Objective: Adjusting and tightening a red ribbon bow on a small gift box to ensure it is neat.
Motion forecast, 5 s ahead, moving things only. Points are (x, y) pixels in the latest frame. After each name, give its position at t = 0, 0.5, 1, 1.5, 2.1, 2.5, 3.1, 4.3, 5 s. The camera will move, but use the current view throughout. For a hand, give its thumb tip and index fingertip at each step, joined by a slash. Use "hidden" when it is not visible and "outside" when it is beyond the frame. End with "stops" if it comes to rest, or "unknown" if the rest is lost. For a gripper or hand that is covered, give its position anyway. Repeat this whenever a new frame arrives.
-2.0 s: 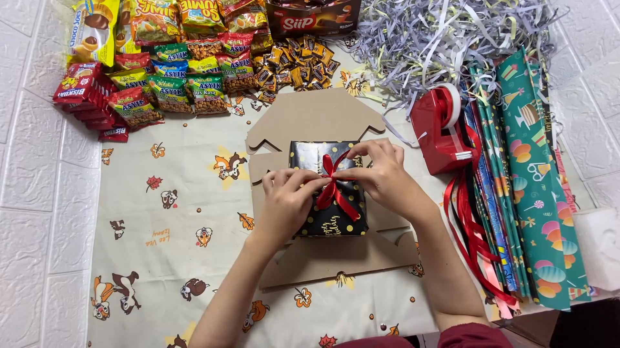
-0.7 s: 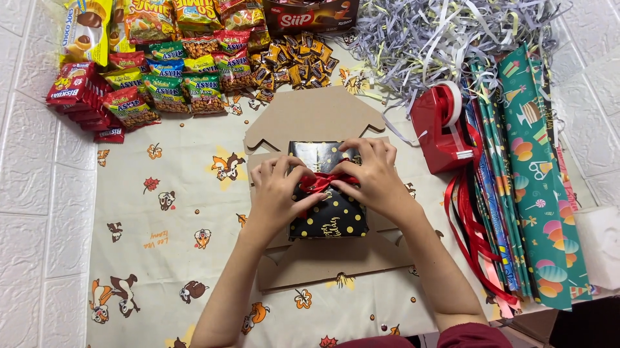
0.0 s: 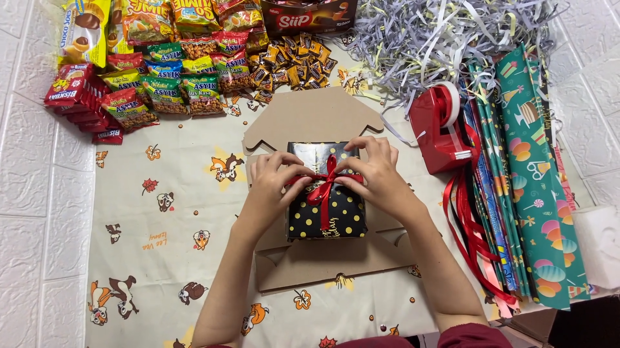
left hand: (311, 177)/(311, 174) (337, 199)/(318, 189) (311, 179)/(319, 173) (322, 159)/(320, 151) (321, 156)/(317, 151) (320, 178)/(328, 179) (318, 181)/(330, 180) stops
right hand: (338, 178)/(340, 172) (340, 171)/(331, 169) (347, 164)/(341, 161) (355, 166)/(335, 178) (356, 169)/(334, 178) (360, 163)/(338, 167) (343, 165)/(338, 157) (335, 159)/(342, 133) (340, 164)/(343, 163)

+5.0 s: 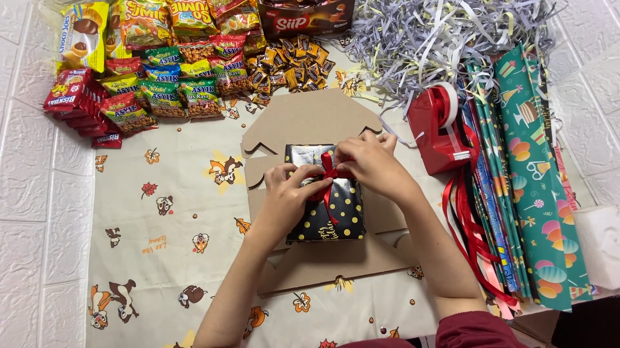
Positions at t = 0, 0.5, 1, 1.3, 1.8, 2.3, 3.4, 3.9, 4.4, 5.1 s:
left hand: (318, 186)/(329, 183) (317, 184)/(328, 182) (299, 175)/(317, 182) (300, 176)/(317, 183) (309, 179)/(311, 172) (308, 179)/(315, 183) (313, 184)/(326, 187) (318, 172)/(322, 166) (313, 172)/(316, 166) (320, 181)/(328, 183)
right hand: (337, 166)/(341, 165) (346, 162)/(338, 170) (353, 165)/(335, 178) (354, 165)/(335, 169) (342, 177)/(338, 173) (341, 182)/(344, 178) (358, 173)/(337, 181) (350, 175)/(335, 182) (350, 185)/(331, 188) (337, 172)/(329, 171)

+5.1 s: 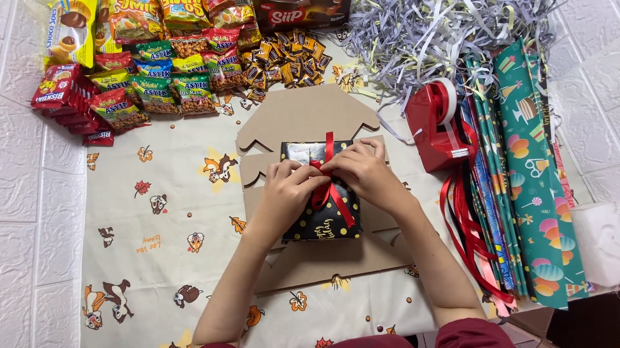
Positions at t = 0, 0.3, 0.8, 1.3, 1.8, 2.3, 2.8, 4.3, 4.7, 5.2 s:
left hand: (316, 180)/(324, 182) (319, 183)/(324, 182) (292, 167)/(305, 164) (333, 204)/(333, 197) (335, 208)/(325, 207) (312, 180)/(314, 171) (325, 189)/(327, 174) (320, 209)/(311, 188) (318, 200)/(315, 191) (310, 192)/(313, 173)
right hand: (334, 171)/(325, 170) (334, 165)/(329, 167) (349, 164)/(347, 162) (337, 160)/(323, 156) (330, 158)/(330, 159) (341, 184)/(347, 179) (337, 204)/(344, 201) (317, 166)/(316, 156) (317, 160)/(320, 157) (314, 160)/(315, 158)

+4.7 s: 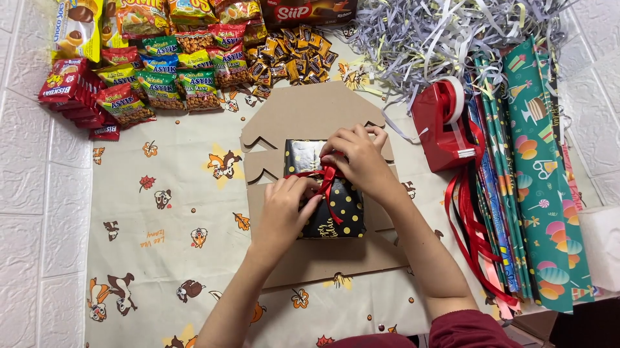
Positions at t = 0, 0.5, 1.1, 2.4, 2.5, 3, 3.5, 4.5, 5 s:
red ribbon bow: (328, 176) (326, 177) (328, 174) (328, 174) (327, 176) (328, 175) (321, 170) (311, 176) (316, 172)
left hand: (322, 198)/(319, 190) (314, 190)/(317, 172) (309, 187)/(318, 176) (316, 172)/(317, 167) (317, 170)/(315, 169) (302, 175)/(297, 179) (303, 170)/(299, 176) (281, 170)/(296, 195) (288, 180)/(305, 163)
right hand: (321, 158)/(325, 155) (319, 158)/(320, 156) (342, 163)/(342, 158) (346, 162)/(334, 158) (340, 175)/(338, 170) (371, 160)/(377, 163) (352, 161)/(340, 154) (348, 155)/(337, 164) (351, 160)/(333, 171)

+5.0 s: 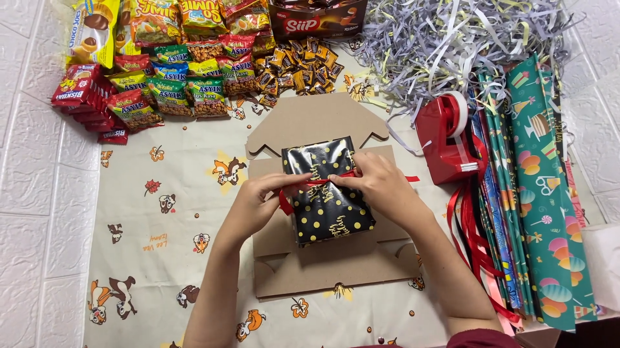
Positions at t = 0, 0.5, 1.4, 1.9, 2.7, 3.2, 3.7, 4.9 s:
red ribbon bow: (320, 182) (316, 185) (325, 183) (323, 171) (334, 177) (337, 181) (330, 169) (331, 178)
left hand: (292, 189)/(309, 173) (294, 190)/(301, 193) (326, 187)/(327, 185) (320, 162)/(327, 154) (320, 167)/(333, 157) (330, 176)/(334, 171) (324, 169)/(328, 159) (327, 171)/(334, 165)
right hand: (354, 171)/(337, 181) (352, 171)/(334, 183) (349, 176)/(338, 186) (353, 178)/(337, 182) (330, 170)/(332, 160) (321, 168)/(322, 164) (333, 172)/(336, 159) (335, 169)/(329, 165)

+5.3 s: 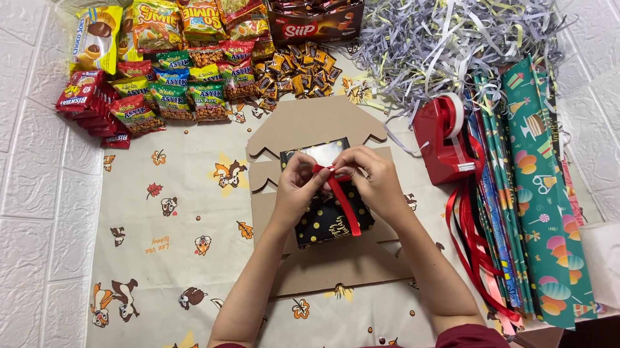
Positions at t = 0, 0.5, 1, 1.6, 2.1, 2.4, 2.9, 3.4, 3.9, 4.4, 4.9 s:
left hand: (329, 170)/(323, 167) (327, 169)/(318, 168) (326, 170)/(316, 170) (331, 170)/(321, 171) (326, 165)/(317, 168) (327, 170)/(316, 171) (336, 175)/(326, 174) (334, 174)/(324, 176) (331, 171)/(320, 176) (307, 179)/(296, 191) (312, 195)/(290, 173)
right hand: (338, 164)/(337, 169) (331, 179)/(331, 177) (330, 183)/(333, 160) (339, 168)/(335, 161) (336, 173)/(342, 180) (336, 177)/(339, 165) (339, 176)/(340, 172) (335, 164)/(344, 175) (333, 167)/(333, 164) (344, 157)/(345, 158) (353, 157)/(351, 135)

